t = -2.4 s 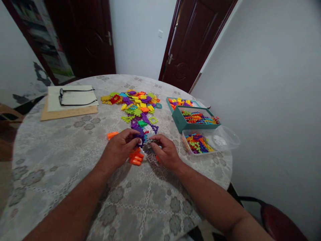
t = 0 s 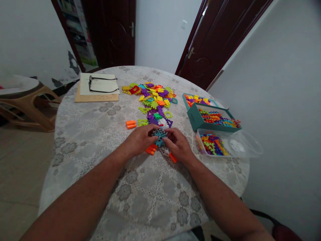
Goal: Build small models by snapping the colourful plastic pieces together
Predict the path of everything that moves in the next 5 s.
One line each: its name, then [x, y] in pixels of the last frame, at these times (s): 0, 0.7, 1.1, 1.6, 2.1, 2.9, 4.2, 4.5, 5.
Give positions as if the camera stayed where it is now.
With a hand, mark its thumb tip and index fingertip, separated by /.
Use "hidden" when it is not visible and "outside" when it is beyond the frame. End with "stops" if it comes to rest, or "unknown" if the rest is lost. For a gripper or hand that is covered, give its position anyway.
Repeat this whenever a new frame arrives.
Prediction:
stack of teal and grey gear tiles: [160, 136] [159, 132] [160, 132] [169, 132] hidden hidden hidden hidden hidden
stack of purple, orange and lime gear tiles: hidden hidden hidden hidden [177, 144] [178, 143] [174, 137] [178, 137] [174, 139]
left hand: [157, 137]/[162, 130] [156, 132]/[160, 126] [158, 132]/[161, 129] [161, 135]/[165, 128] [148, 142]/[150, 133] [148, 141]/[152, 132] [150, 136]/[157, 126] [150, 138]/[152, 132] [149, 133]/[149, 133]
right hand: [165, 139]/[164, 131] [168, 136]/[170, 132] [170, 136]/[166, 130] [175, 136]/[172, 127] [210, 108]/[204, 102] [176, 141]/[176, 134] [172, 136]/[173, 135] [174, 136]/[174, 134] [173, 139]/[171, 136]

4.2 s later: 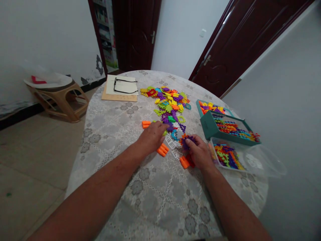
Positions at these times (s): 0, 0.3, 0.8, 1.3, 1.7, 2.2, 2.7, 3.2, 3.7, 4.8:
stack of purple, orange and lime gear tiles: [188, 141] [191, 142] [187, 143] [185, 141] [186, 137] [182, 137] [181, 136] [201, 129] [243, 113] hidden
left hand: [164, 138]/[171, 129] [163, 139]/[165, 134] [163, 134]/[163, 134] [177, 141]/[176, 141] [172, 142]/[175, 137] [169, 144]/[174, 138] [169, 144]/[174, 139] [168, 144]/[173, 139] [169, 143]/[172, 140] [167, 154]/[172, 140]
right hand: [185, 140]/[186, 140] [187, 140]/[187, 139] [186, 143]/[185, 140] [183, 144]/[183, 140] [185, 139]/[184, 132] [181, 139]/[181, 134] [180, 139]/[181, 135] [198, 129]/[199, 122] [240, 115]/[240, 107] [196, 153]/[193, 142]

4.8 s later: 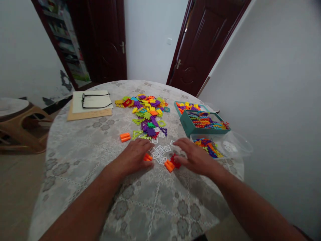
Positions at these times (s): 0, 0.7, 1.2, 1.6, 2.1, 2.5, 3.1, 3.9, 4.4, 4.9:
orange double-tube block: [125, 137] [125, 137] [125, 137] [125, 137] [125, 137] [125, 137] [128, 137] [165, 148] [195, 99] hidden
orange double-tube block: [148, 158] [146, 149] [147, 150] [148, 149] [154, 148] [156, 149] [167, 146] [167, 153] [195, 103] hidden
orange double-tube block: [170, 165] [160, 141] [169, 147] [170, 148] [160, 154] [163, 155] [171, 151] [169, 160] [196, 106] hidden
red square gear tile: [176, 161] [166, 143] [165, 149] [165, 149] hidden hidden hidden hidden [165, 147] [165, 147]
left hand: [151, 163]/[154, 148] [145, 152]/[146, 147] [145, 154]/[147, 147] [147, 152]/[148, 148] [155, 154]/[160, 151] [151, 153]/[153, 151] [129, 139]/[127, 136] [162, 156]/[165, 146] [151, 144]/[153, 139] [148, 143]/[150, 138]
right hand: [178, 155]/[173, 145] [160, 145]/[159, 141] [171, 151]/[167, 146] [169, 150]/[167, 146] [160, 157]/[156, 152] [160, 157]/[160, 153] [164, 149]/[165, 144] [164, 155]/[160, 148] [190, 101]/[191, 100] [193, 96]/[192, 97]

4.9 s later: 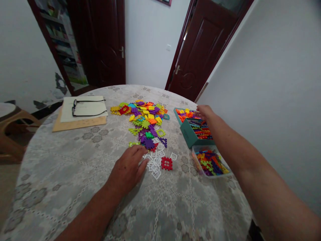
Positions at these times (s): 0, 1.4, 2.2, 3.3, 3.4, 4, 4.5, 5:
red square gear tile: [167, 163] [149, 163] [147, 162] [141, 161] [141, 162] [142, 158] [143, 160] [141, 160]
purple square gear tile: [164, 143] [164, 142] [166, 141] hidden hidden hidden [145, 157] hidden
left hand: [146, 158]/[149, 153] [145, 165]/[152, 158] [146, 164]/[147, 166] [137, 161]/[140, 163] [136, 162]/[140, 164] [138, 159]/[142, 157] [137, 162]/[140, 160] [139, 163]/[139, 162]
right hand: [195, 104]/[194, 105] [162, 145]/[159, 141] [167, 145]/[167, 141] [161, 152]/[160, 144] [152, 149]/[154, 139] [157, 144]/[154, 143] [154, 149]/[148, 148] [152, 149]/[150, 149]

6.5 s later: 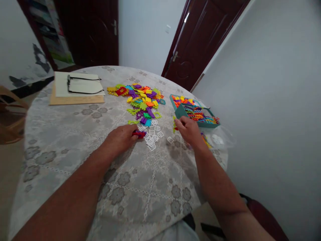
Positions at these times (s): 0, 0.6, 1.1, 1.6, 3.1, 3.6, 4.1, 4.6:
bunch of lime and red gear tiles: [176, 124] [200, 137] [196, 141] [196, 141] hidden hidden hidden hidden
light blue gear tile: [147, 123] [147, 123] [146, 125] [144, 130] [144, 130] [144, 129] [144, 130] [144, 132]
purple ridged block: hidden hidden [147, 111] [147, 111] [148, 109] [148, 111] [143, 117] [143, 119]
right hand: [177, 120]/[180, 127] [204, 128]/[202, 131] [151, 127]/[142, 118] [152, 130]/[147, 127] [150, 111]/[153, 111] [149, 114]/[151, 108] [145, 121]/[146, 119] [142, 127]/[141, 122]

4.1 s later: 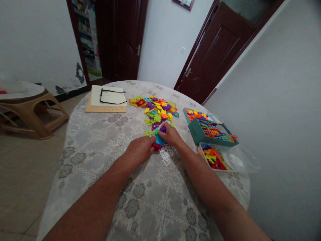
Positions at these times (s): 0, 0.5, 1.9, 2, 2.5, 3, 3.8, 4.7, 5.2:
lime square frame piece: [172, 126] [172, 126] [172, 126] [172, 126] [172, 126] [172, 126] [172, 126] [172, 126] [161, 142]
right hand: [160, 132]/[161, 130] [158, 138]/[157, 132] [212, 105]/[212, 104] [203, 108]/[202, 106] [162, 147]/[162, 142] [163, 147]/[156, 142] [162, 149]/[158, 142] [175, 127]/[175, 123] [165, 145]/[164, 143]

